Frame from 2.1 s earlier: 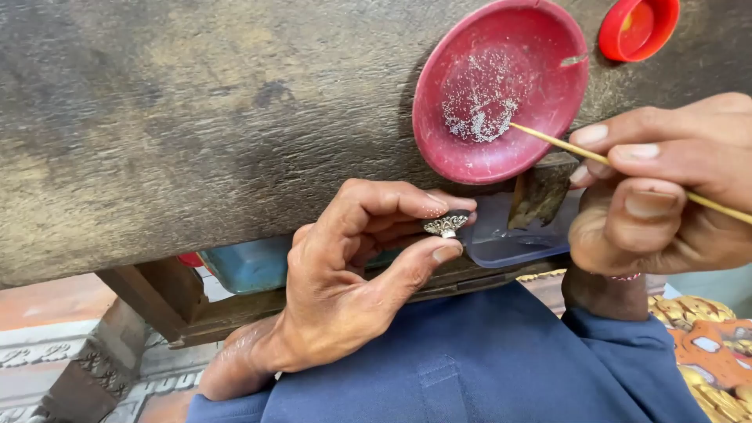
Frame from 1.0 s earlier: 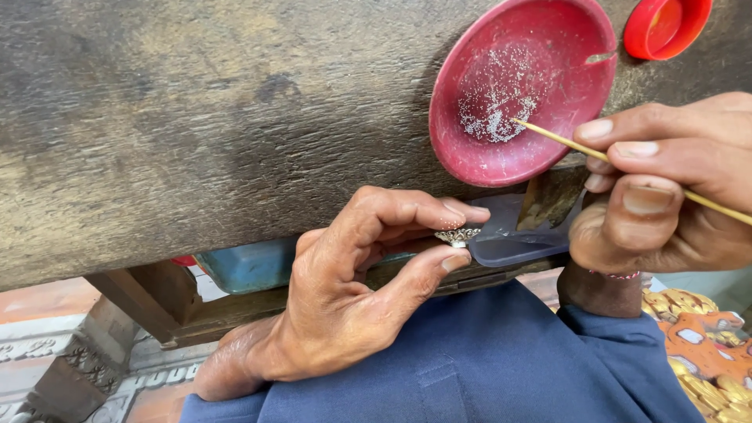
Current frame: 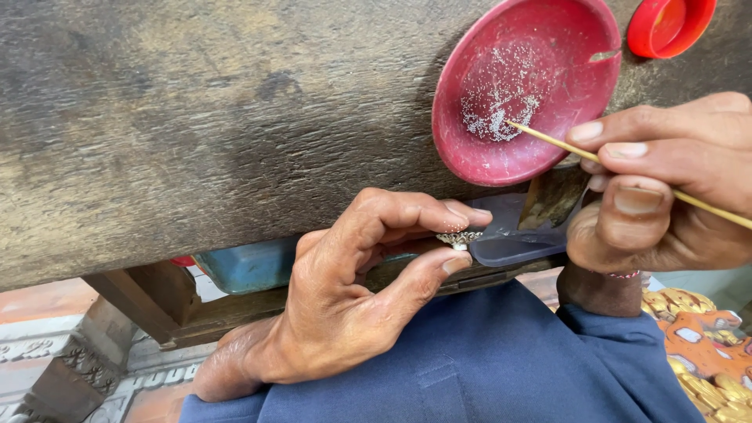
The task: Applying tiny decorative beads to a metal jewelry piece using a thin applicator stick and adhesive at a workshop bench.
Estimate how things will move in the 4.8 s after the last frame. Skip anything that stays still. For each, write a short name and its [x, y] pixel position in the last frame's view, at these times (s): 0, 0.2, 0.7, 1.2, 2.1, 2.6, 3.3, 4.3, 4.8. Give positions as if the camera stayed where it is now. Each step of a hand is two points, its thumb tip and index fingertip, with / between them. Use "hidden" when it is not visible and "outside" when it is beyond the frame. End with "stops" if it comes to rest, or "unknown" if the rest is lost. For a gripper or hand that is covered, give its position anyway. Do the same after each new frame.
right hand: [651, 167]/[614, 152] [656, 172]/[624, 157] [646, 171]/[632, 140] [640, 170]/[621, 146] [635, 165]/[609, 140] [661, 173]/[630, 143] [652, 174]/[638, 140] [653, 171]/[624, 145] [650, 173]/[621, 144]

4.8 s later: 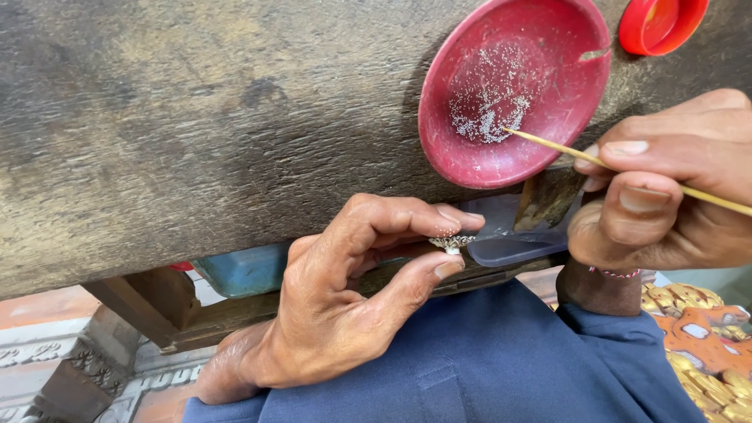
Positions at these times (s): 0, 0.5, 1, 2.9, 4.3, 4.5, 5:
thin wooden applicator stick: [629, 169] [631, 168] [633, 174] [593, 228] [633, 181] [632, 180] [631, 174]
right hand: [643, 172]/[615, 143] [654, 175]/[627, 145] [656, 185]/[629, 149] [572, 209]/[543, 169] [625, 183]/[619, 160] [618, 189]/[622, 154] [620, 184]/[620, 139]

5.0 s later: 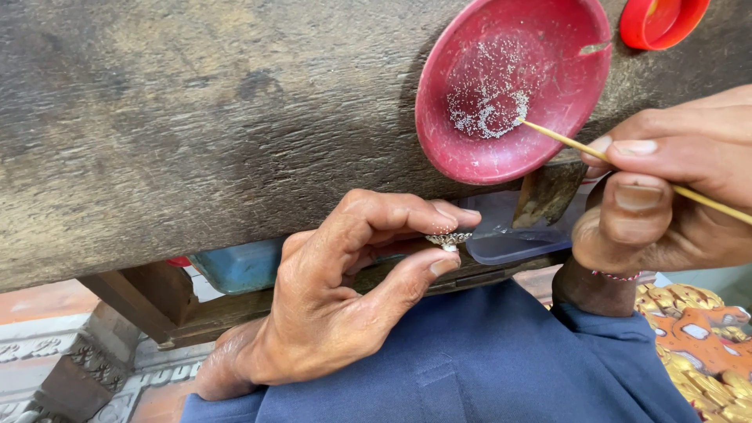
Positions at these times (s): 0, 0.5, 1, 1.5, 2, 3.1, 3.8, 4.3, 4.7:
ornate silver jewelry piece: [448, 239] [447, 239] [447, 238] [448, 238] [450, 237] [450, 238] [446, 240] [462, 247] [461, 261]
thin wooden applicator stick: [637, 169] [631, 172] [630, 171] [628, 172] [633, 171] [631, 170] [637, 177] [614, 266] [615, 288]
left hand: [449, 261]/[442, 222] [449, 260]/[442, 223] [450, 261]/[444, 222] [450, 261]/[444, 224] [451, 261]/[445, 224] [450, 262]/[444, 224] [449, 263]/[438, 220] [466, 272]/[452, 229] [464, 282]/[455, 242]
right hand: [626, 179]/[626, 134] [621, 181]/[613, 145] [616, 180]/[603, 144] [621, 181]/[605, 147] [627, 173]/[607, 145] [622, 171]/[606, 145] [640, 186]/[618, 148] [620, 273]/[593, 237] [617, 302]/[591, 252]

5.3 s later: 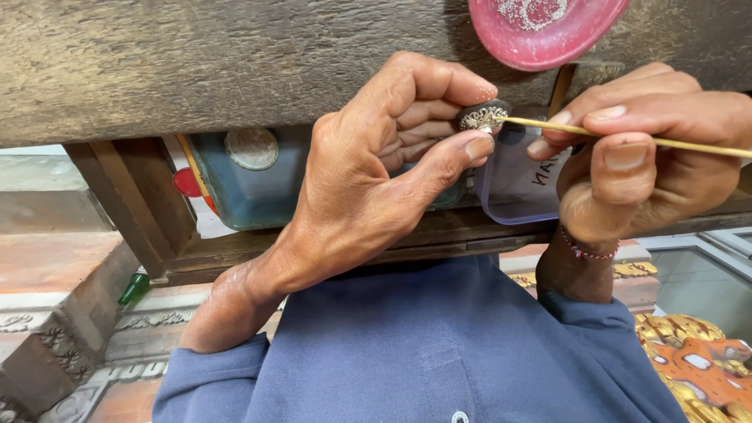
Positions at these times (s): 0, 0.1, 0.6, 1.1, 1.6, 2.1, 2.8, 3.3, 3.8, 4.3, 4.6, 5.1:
thin wooden applicator stick: [629, 137] [628, 137] [627, 134] [621, 133] [621, 132] [619, 132] stops
right hand: [632, 123]/[605, 126] [631, 125]/[603, 127] [640, 123]/[601, 121] [634, 127]/[599, 121] [639, 129]/[602, 117] [647, 128]/[596, 121] stops

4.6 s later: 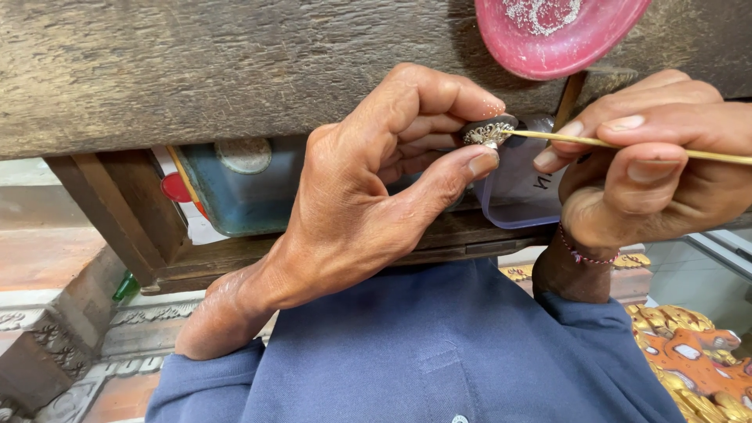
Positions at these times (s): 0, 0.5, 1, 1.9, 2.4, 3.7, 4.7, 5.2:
right hand: [669, 149]/[618, 131] [668, 146]/[606, 143] [672, 143]/[614, 140] [673, 142]/[609, 142] [673, 147]/[618, 138] stops

